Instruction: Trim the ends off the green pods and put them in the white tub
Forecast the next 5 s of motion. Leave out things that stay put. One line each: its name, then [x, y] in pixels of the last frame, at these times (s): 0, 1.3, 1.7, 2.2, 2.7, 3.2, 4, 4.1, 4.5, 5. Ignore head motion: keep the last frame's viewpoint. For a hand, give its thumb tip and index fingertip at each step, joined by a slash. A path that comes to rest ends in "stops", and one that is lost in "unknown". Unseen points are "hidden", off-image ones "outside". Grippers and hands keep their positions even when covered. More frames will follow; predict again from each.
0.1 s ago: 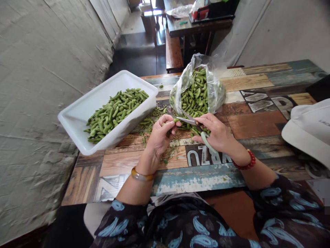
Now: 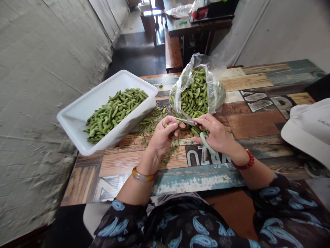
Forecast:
left hand: [181, 124]/[175, 124] [178, 127]/[180, 124] [181, 126]/[180, 127] [185, 128]/[186, 128] [187, 130]/[187, 130] [185, 129]/[186, 128] [186, 129]/[186, 129] [185, 129]/[184, 129] [179, 122]/[174, 123] [182, 124]/[176, 124]

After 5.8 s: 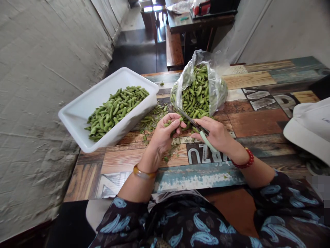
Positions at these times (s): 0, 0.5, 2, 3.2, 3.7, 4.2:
scissors with pale green handles: [196, 126] [202, 123] [198, 127] [197, 124] [197, 126] [207, 121]
left hand: [183, 120]/[179, 119] [181, 126]/[181, 127] [186, 126]/[185, 128] [182, 118]/[176, 123] [180, 118]/[176, 121] [193, 133]/[195, 135]
right hand: [192, 136]/[190, 123] [195, 131]/[195, 119] [195, 137]/[192, 125] [193, 134]/[191, 119] [194, 135]/[192, 122] [198, 127]/[198, 114]

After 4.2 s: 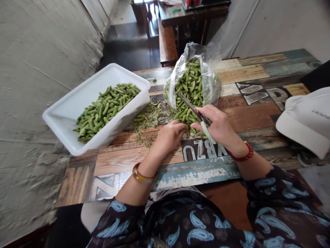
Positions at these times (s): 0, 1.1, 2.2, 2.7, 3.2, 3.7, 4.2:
scissors with pale green handles: [200, 118] [190, 123] [194, 121] [190, 123] [190, 123] [200, 118] [211, 114]
green pod: hidden [167, 124] [169, 117] [168, 121] [167, 124] [159, 126] hidden
left hand: [187, 131]/[189, 132] [181, 122]/[181, 122] [174, 119]/[168, 118] [180, 122]/[173, 121] [181, 122]/[175, 122] [163, 114]/[164, 115] [111, 102]/[101, 91]
right hand: [191, 125]/[191, 111] [187, 136]/[184, 121] [189, 130]/[188, 118] [187, 135]/[183, 119] [188, 135]/[184, 121] [191, 127]/[190, 114] [200, 122]/[199, 106]

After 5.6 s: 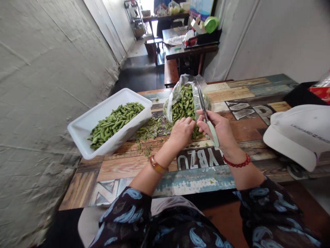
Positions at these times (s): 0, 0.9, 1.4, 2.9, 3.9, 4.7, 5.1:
scissors with pale green handles: [206, 118] [195, 130] [185, 134] [183, 136] [183, 134] [189, 132] [188, 131]
green pod: hidden [165, 127] [167, 132] [168, 134] [169, 131] [153, 135] hidden
left hand: [192, 128]/[194, 126] [168, 130]/[173, 128] [170, 131]/[177, 130] [174, 134]/[178, 135] [170, 132]/[167, 133] [158, 123]/[157, 128] [169, 141]/[171, 140]
right hand: [196, 123]/[196, 113] [186, 135]/[186, 123] [181, 145]/[177, 130] [179, 145]/[176, 132] [177, 147]/[177, 131] [182, 137]/[182, 126] [182, 138]/[181, 127]

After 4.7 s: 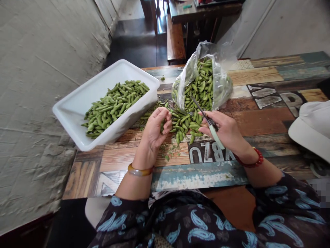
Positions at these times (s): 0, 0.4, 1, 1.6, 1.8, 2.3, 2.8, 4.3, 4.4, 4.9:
scissors with pale green handles: [208, 121] [207, 121] [198, 126] [198, 127] [198, 127] [200, 123] [199, 124] [203, 123] [203, 123] [199, 125]
green pod: hidden hidden [174, 124] [175, 124] [174, 124] [178, 118] [179, 121] hidden hidden hidden
left hand: [170, 109]/[168, 115] [179, 130]/[182, 129] [188, 123]/[186, 123] [191, 124]/[188, 125] [190, 124]/[185, 127] [184, 119]/[178, 118] [187, 122]/[179, 121] [179, 125]/[179, 124] [181, 123]/[180, 123] [185, 121]/[183, 121]
right hand: [199, 128]/[199, 114] [199, 129]/[198, 115] [193, 139]/[190, 121] [192, 141]/[190, 123] [192, 139]/[190, 124] [192, 139]/[192, 120] [192, 140]/[192, 121] [195, 132]/[195, 118] [195, 132]/[195, 119] [194, 138]/[191, 121]

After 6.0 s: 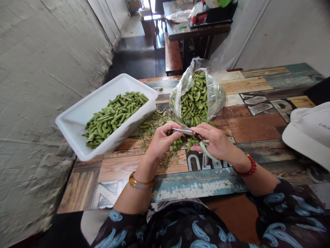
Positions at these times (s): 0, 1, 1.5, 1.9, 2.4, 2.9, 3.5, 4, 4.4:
scissors with pale green handles: [195, 134] [197, 132] [197, 132] [199, 131] [202, 130] [200, 130] [195, 135] [199, 131] [196, 131]
green pod: [171, 132] [173, 123] [177, 130] [176, 124] hidden hidden hidden hidden hidden
green pod: hidden hidden hidden hidden [180, 132] [170, 129] [173, 133] [178, 129] [177, 129]
left hand: [185, 132]/[183, 133] [175, 124]/[170, 125] [185, 130]/[181, 132] [177, 125]/[177, 124] [182, 136]/[184, 133] [179, 127]/[179, 128] [186, 134]/[186, 134] [179, 127]/[177, 128] [180, 130]/[176, 128]
right hand: [191, 148]/[188, 132] [191, 144]/[190, 127] [190, 146]/[189, 128] [192, 142]/[192, 127] [193, 139]/[194, 125] [192, 141]/[192, 125] [190, 149]/[187, 132] [191, 142]/[191, 127] [190, 145]/[189, 129]

